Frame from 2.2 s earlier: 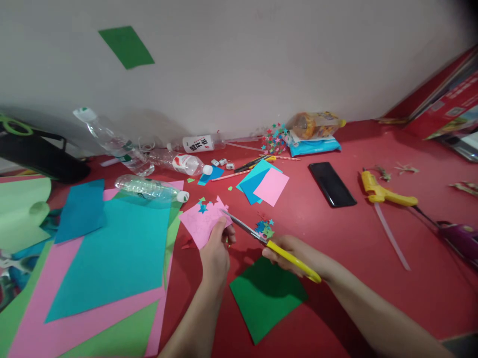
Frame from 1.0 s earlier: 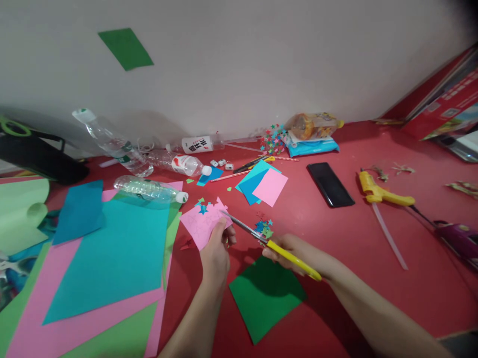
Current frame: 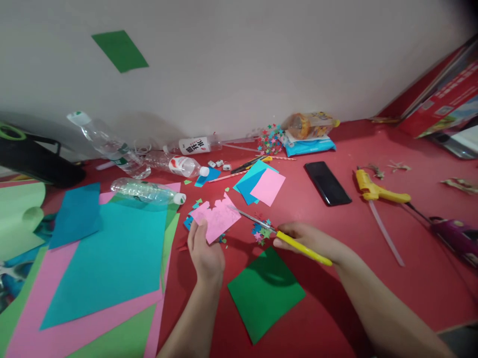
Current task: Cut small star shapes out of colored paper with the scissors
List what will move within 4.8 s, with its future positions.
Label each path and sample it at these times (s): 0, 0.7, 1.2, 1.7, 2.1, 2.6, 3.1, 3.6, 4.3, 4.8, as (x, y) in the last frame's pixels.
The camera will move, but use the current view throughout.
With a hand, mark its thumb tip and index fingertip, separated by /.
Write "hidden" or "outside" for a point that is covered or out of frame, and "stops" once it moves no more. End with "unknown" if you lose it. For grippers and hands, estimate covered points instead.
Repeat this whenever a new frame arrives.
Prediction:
yellow-handled scissors: (279, 235) (278, 236) (264, 246) (264, 246) (265, 247) (266, 243) (270, 227) (290, 212) (299, 190) (291, 184)
pink paper with star outlines and cutouts: (216, 219) (218, 223) (217, 221) (219, 221) (220, 222) (219, 222) (228, 224) (251, 236) (242, 212) (231, 183)
left hand: (210, 216)/(208, 212) (226, 217)/(215, 217) (222, 217)/(217, 214) (224, 216)/(219, 211) (227, 218)/(219, 209) (224, 216)/(217, 211) (235, 220)/(226, 218) (259, 232)/(250, 224) (263, 221)/(262, 227) (253, 195)/(250, 213)
right hand: (271, 243)/(290, 246) (271, 244)/(282, 261) (255, 247)/(263, 269) (252, 248)/(261, 268) (251, 250)/(262, 268) (251, 252)/(269, 260) (259, 231)/(267, 244) (271, 228)/(280, 233) (270, 205)/(284, 223) (267, 197)/(280, 210)

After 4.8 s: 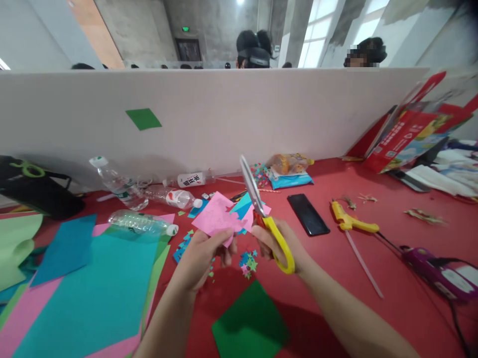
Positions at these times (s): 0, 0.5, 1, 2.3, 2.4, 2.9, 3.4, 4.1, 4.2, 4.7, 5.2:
yellow-handled scissors: (266, 219) (252, 247) (250, 258) (251, 257) (250, 257) (251, 257) (251, 258) (250, 257) (251, 257) (250, 256) (247, 260)
pink paper with star outlines and cutouts: (217, 219) (175, 213) (173, 215) (175, 213) (176, 212) (181, 209) (181, 209) (181, 209) (180, 209) (175, 216) (182, 217)
left hand: (234, 228)/(232, 244) (200, 216)/(203, 226) (201, 222)/(204, 234) (200, 224)/(204, 249) (200, 225)/(203, 250) (200, 224)/(200, 249) (200, 225)/(197, 251) (200, 224)/(197, 249) (199, 225)/(198, 247) (195, 224)/(195, 235) (202, 220)/(205, 232)
right hand: (246, 230)/(259, 242) (238, 272)/(250, 258) (242, 280)/(251, 278) (237, 272)/(255, 277) (237, 274)/(255, 277) (237, 273)/(256, 276) (236, 273)/(256, 275) (236, 272)/(256, 274) (237, 272)/(258, 273) (240, 270)/(254, 278) (235, 267)/(250, 283)

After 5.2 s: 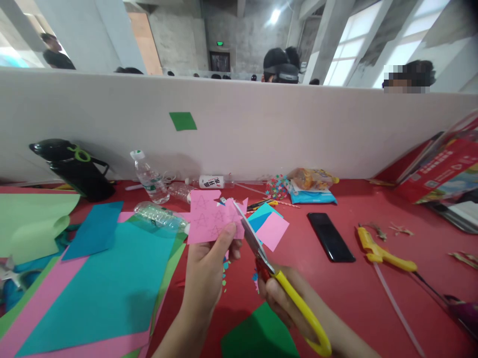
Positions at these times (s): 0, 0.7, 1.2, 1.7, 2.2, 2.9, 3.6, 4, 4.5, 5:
pink paper with star outlines and cutouts: (214, 217) (214, 217) (207, 214) (216, 196) (225, 203) (225, 203) (225, 203) (226, 203) (226, 203) (228, 207)
left hand: (233, 223)/(235, 236) (234, 223)/(235, 235) (224, 223)/(223, 235) (228, 219)/(228, 226) (218, 221)/(218, 229) (217, 223)/(218, 232) (216, 223)/(216, 229) (216, 224)/(216, 231) stops
right hand: (266, 280)/(274, 300) (263, 277)/(274, 298) (264, 282)/(282, 294) (259, 280)/(273, 295) (262, 289)/(278, 300) (265, 289)/(278, 303) (263, 291)/(282, 303) (264, 291)/(283, 299) (264, 290)/(282, 299) (262, 289)/(279, 298)

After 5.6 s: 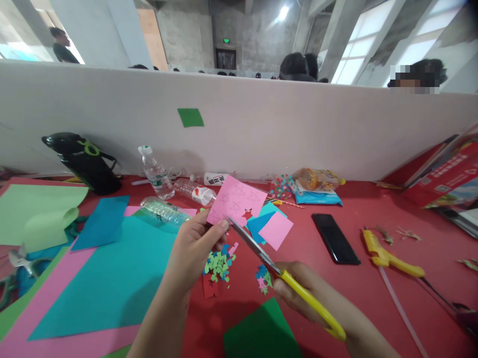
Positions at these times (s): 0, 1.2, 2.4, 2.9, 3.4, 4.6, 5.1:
yellow-handled scissors: (282, 273) (284, 274) (281, 273) (273, 274) (272, 276) (279, 274) (281, 271)
pink paper with star outlines and cutouts: (236, 204) (237, 202) (234, 198) (225, 196) (224, 195) (228, 196) (238, 200)
right hand: (270, 286)/(287, 295) (272, 288)/(290, 297) (272, 279)/(281, 296) (264, 279)/(277, 305) (261, 280)/(272, 307) (267, 279)/(280, 295) (271, 279)/(283, 295)

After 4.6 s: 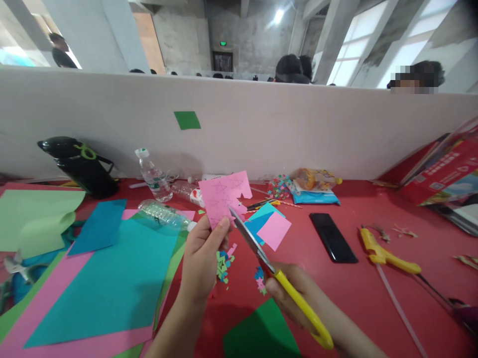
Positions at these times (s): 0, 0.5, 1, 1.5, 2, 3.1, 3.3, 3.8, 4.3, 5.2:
pink paper with star outlines and cutouts: (225, 198) (235, 201) (235, 205) (234, 214) (235, 218) (237, 221) (237, 222) (240, 222) (241, 221) (243, 210)
left hand: (226, 218)/(229, 227) (216, 214)/(219, 222) (219, 213)/(222, 220) (217, 214)/(215, 229) (215, 217)/(211, 233) (215, 218)/(214, 230) (215, 218)/(214, 231) (219, 220)/(218, 231) (220, 220)/(218, 231) (227, 219)/(226, 232)

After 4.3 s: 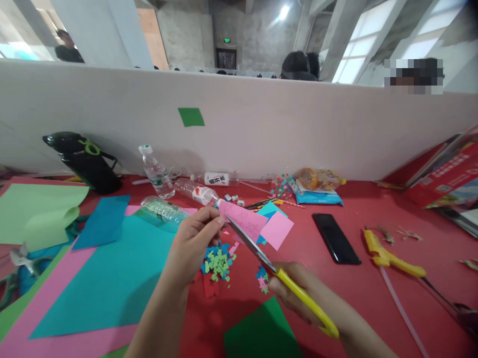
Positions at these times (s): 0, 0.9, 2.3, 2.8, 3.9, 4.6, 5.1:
pink paper with star outlines and cutouts: (245, 220) (247, 208) (249, 204) (251, 205) (231, 211) (227, 215) (229, 219)
left hand: (223, 217)/(222, 228) (231, 217)/(230, 230) (235, 217)/(233, 233) (233, 218)/(232, 234) (221, 212)/(224, 220) (219, 217)/(219, 225) (220, 221)/(219, 228)
right hand: (265, 284)/(280, 295) (272, 277)/(285, 294) (267, 277)/(278, 296) (268, 277)/(278, 296) (261, 280)/(276, 293) (263, 285)/(277, 298) (267, 285)/(280, 299)

